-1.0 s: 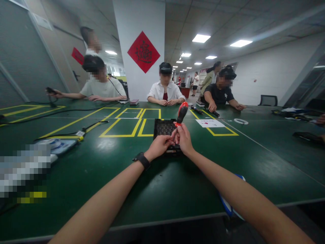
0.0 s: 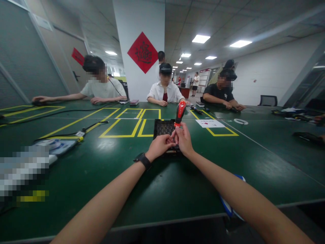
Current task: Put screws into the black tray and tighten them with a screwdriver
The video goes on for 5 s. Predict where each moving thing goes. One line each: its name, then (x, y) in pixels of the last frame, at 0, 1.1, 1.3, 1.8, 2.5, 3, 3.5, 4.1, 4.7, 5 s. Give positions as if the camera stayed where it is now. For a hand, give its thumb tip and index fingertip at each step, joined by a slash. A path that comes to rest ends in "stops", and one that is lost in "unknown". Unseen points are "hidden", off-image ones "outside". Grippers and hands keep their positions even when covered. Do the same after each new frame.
red and black screwdriver: (179, 119) (180, 119) (180, 119) (181, 119) (181, 120) (182, 119) (183, 119) (183, 128) (174, 132) (181, 129)
left hand: (175, 144)/(173, 143) (174, 143)/(173, 144) (173, 142)/(175, 144) (174, 144)/(173, 143) (174, 144)/(172, 143) (172, 142)/(174, 143) (173, 143)/(171, 142) (156, 134)/(160, 134) (155, 138)/(155, 133) (154, 138)/(154, 134)
right hand: (178, 128)/(176, 125) (179, 127)/(177, 125) (181, 126)/(177, 125) (179, 127)/(178, 124) (179, 127)/(177, 123) (181, 127)/(177, 122) (180, 127)/(178, 123) (176, 128)/(176, 125) (170, 136)/(168, 131) (175, 130)/(174, 127)

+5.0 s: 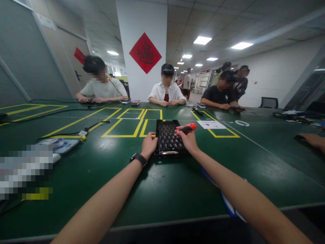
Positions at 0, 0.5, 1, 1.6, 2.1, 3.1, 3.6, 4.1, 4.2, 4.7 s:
red and black screwdriver: (184, 130) (190, 128) (189, 128) (188, 128) (184, 127) (187, 124) stops
left hand: (156, 139)/(156, 134) (155, 139)/(157, 137) (166, 141)/(164, 140) (162, 141)/(166, 139) (163, 141)/(167, 140) (171, 138)/(173, 148) stops
right hand: (178, 131)/(177, 129) (185, 128)/(183, 127) (184, 129)/(182, 128) (183, 128)/(181, 128) (178, 129)/(174, 129) (184, 128)/(180, 132) stops

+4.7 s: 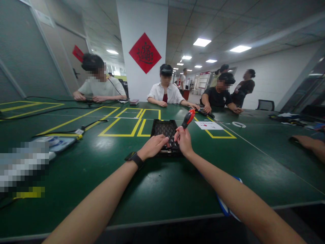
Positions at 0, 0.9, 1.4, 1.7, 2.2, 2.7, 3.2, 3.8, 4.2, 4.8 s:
left hand: (168, 138)/(170, 147) (167, 137)/(169, 146) (176, 147)/(172, 147) (174, 144)/(174, 145) stops

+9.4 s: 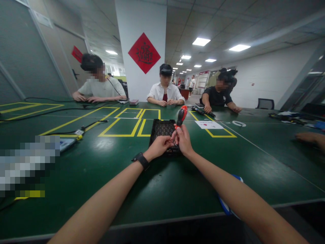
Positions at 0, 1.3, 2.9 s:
red and black screwdriver: (180, 121) (180, 122) (145, 131)
black plastic tray: (166, 137) (166, 137) (176, 136)
left hand: (174, 144)/(173, 145) (172, 143)/(174, 145) (143, 139)/(143, 140)
right hand: (179, 128)/(175, 126) (179, 128)/(175, 126) (188, 129)/(189, 128)

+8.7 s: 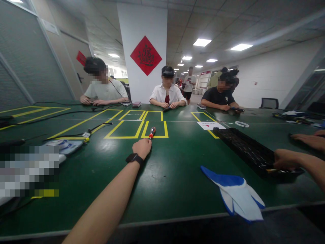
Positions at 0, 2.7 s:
right hand: (277, 166)/(280, 170) (257, 146)/(258, 149)

